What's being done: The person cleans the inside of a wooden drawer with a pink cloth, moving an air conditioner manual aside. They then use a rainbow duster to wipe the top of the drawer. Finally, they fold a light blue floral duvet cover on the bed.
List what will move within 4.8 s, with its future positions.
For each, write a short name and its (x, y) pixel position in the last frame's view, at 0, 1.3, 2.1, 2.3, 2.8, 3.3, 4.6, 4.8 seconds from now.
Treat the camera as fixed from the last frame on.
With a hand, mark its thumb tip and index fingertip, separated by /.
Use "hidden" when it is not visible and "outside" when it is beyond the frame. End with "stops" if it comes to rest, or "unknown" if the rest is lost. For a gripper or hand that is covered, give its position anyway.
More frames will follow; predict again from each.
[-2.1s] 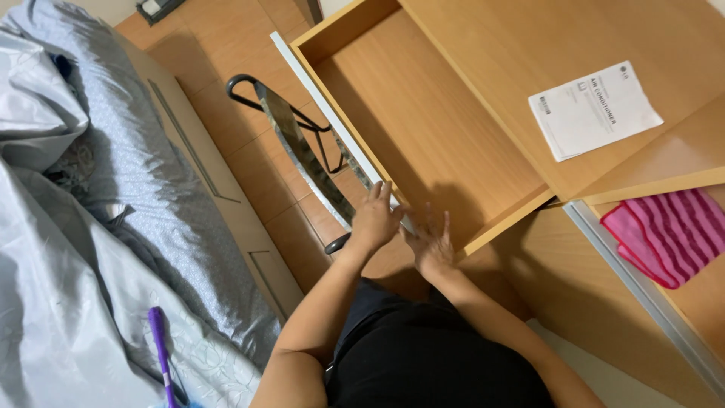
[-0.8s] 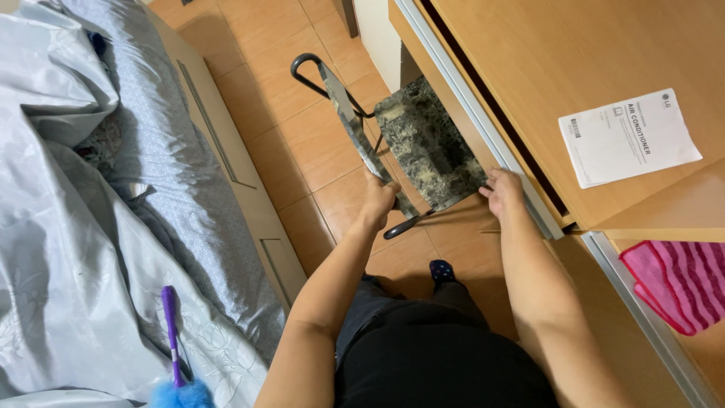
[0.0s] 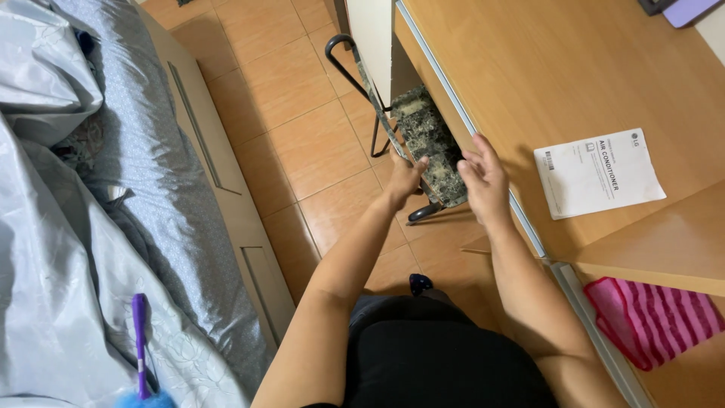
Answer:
camouflage folding chair: (408, 142) hidden hidden hidden (368, 111) stops
rainbow duster with purple handle: (144, 391) outside (29, 362) (16, 250) (26, 128) (309, 30) (492, 27) (492, 27)
left hand: (426, 157)/(390, 143) (156, 399)/(179, 386) (141, 243)/(136, 241) (144, 215)/(126, 216) (179, 171)/(169, 154) (343, 177)/(350, 134) (373, 109)/(378, 91) (233, 149)/(234, 136)
right hand: (460, 164)/(477, 135) (167, 338)/(145, 341) (163, 234)/(158, 230) (184, 210)/(195, 208) (231, 201)/(244, 204) (359, 187)/(354, 189) (365, 104)/(365, 78) (231, 160)/(216, 140)

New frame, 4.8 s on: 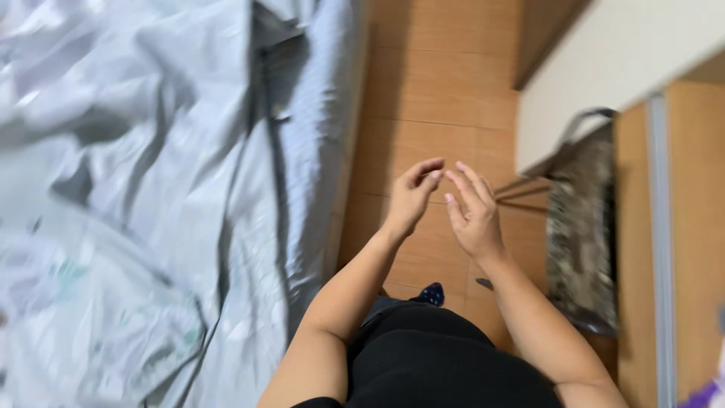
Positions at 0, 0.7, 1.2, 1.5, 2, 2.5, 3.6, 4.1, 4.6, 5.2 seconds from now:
light blue floral satin duvet cover: (130, 215) (130, 215) (147, 253) (161, 238) (147, 239) (133, 270) (196, 247) (149, 296) (120, 319) (90, 319)
left hand: (440, 175)/(445, 162) (204, 289)/(180, 300) (207, 349)/(203, 381) (215, 321)/(223, 334) (225, 292)/(212, 292) (149, 334)/(145, 327) (320, 340)/(319, 337) (210, 383)/outside (153, 385)/(151, 389) (133, 374)/(121, 378)
right hand: (451, 195)/(452, 172) (214, 247)/(206, 219) (231, 212)/(241, 216) (248, 182)/(252, 182) (227, 188)/(229, 182) (208, 261)/(204, 258) (325, 237)/(328, 240) (215, 347)/(204, 354) (175, 364)/(164, 361) (150, 323)/(129, 326)

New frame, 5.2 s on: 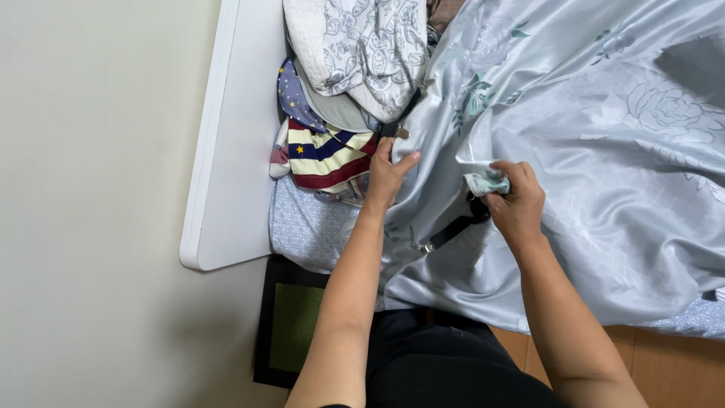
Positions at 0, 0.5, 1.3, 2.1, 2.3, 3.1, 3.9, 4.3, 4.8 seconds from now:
light blue floral satin duvet cover: (555, 170) (652, 232) outside (597, 238) (575, 220) (542, 194) (562, 194) (573, 204) (504, 188)
left hand: (416, 154)/(408, 138) (501, 232)/(504, 182) (504, 313)/(488, 308) (331, 266)/(324, 250) (317, 242)/(314, 239) (379, 184)/(370, 159) (410, 151)/(397, 123) (432, 173)/(433, 162) (175, 12)/outside
right hand: (491, 184)/(494, 167) (565, 231)/(566, 207) (568, 275)/(586, 233) (497, 157)/(496, 116) (462, 155)/(454, 129) (447, 161)/(453, 140) (465, 147)/(466, 135) (487, 168)/(495, 155) (592, 158)/(629, 126)

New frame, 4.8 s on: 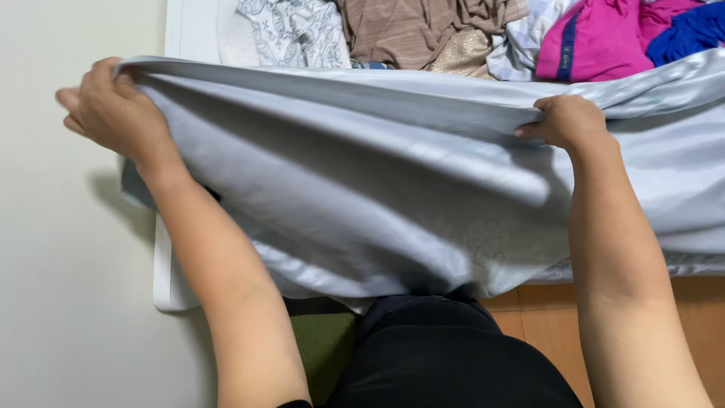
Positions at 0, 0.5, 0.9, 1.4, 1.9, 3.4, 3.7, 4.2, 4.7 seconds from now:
light blue floral satin duvet cover: (442, 176) (486, 200) (559, 204) (583, 201) (554, 206) (687, 202) (710, 205) (697, 215) (623, 222)
left hand: (127, 82)/(136, 63) (485, 171)/(490, 149) (522, 159)/(524, 158) (457, 166)/(449, 169) (420, 215)/(421, 219) outside outside (615, 197)/(614, 191) (578, 208)/(570, 191)
right hand: (515, 138)/(536, 106) (522, 153)/(533, 150) (558, 169)/(566, 157) (612, 187)/(602, 163) (652, 224)/(664, 229) outside outside outside (710, 222)/(715, 219)

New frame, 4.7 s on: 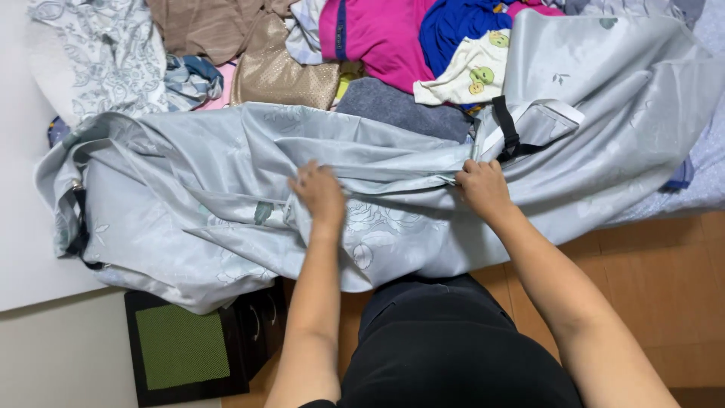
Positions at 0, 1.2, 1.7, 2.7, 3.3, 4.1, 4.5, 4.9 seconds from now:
light blue floral satin duvet cover: (379, 193) (433, 170) (435, 184) (447, 176) (463, 170) (491, 174) (496, 180) (480, 179)
left hand: (338, 183)/(330, 167) (507, 49)/(511, 31) (545, 98)/(541, 95) (604, 134)/(610, 127) (610, 99)/(601, 103) (622, 112)/(638, 95) (610, 123)/(610, 93) (507, 171)/(511, 137)
right hand: (457, 186)/(461, 183) (601, 147)/(612, 133) (691, 88)/(708, 69) (632, 178)/(631, 171) (604, 113)/(597, 117) (649, 126)/(643, 104) outside outside

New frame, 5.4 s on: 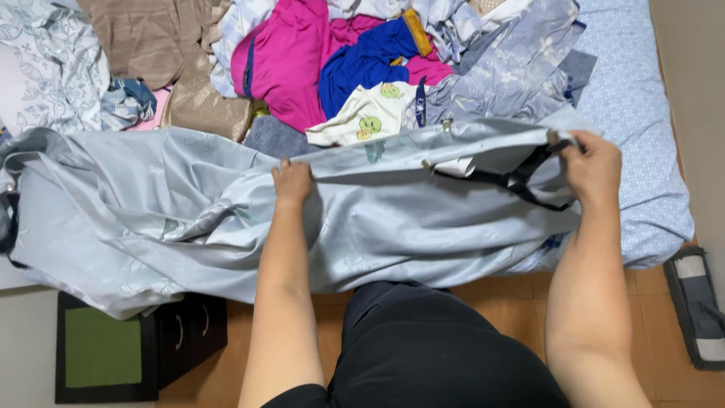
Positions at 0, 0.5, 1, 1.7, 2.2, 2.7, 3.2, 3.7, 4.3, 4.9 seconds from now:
light blue floral satin duvet cover: (300, 215) (299, 201) (332, 154) (359, 109) (378, 119) (405, 153) (466, 181) (541, 190) (611, 115) (536, 74)
left hand: (309, 178)/(308, 174) (306, 170)/(306, 169) (267, 15)/(266, 12) (437, 230)/(437, 226) (526, 229)/(528, 206) (571, 263)/(562, 253) (645, 284)/(618, 271) (718, 241)/(690, 227) (648, 146)/(637, 154) (572, 148)/(575, 136)
right hand: (564, 145)/(562, 136) (563, 160)/(550, 154) outside/(575, 3) (575, 194)/(593, 187) (598, 193)/(609, 174) (607, 174)/(614, 166) (668, 258)/(672, 242) outside/(715, 222) outside outside

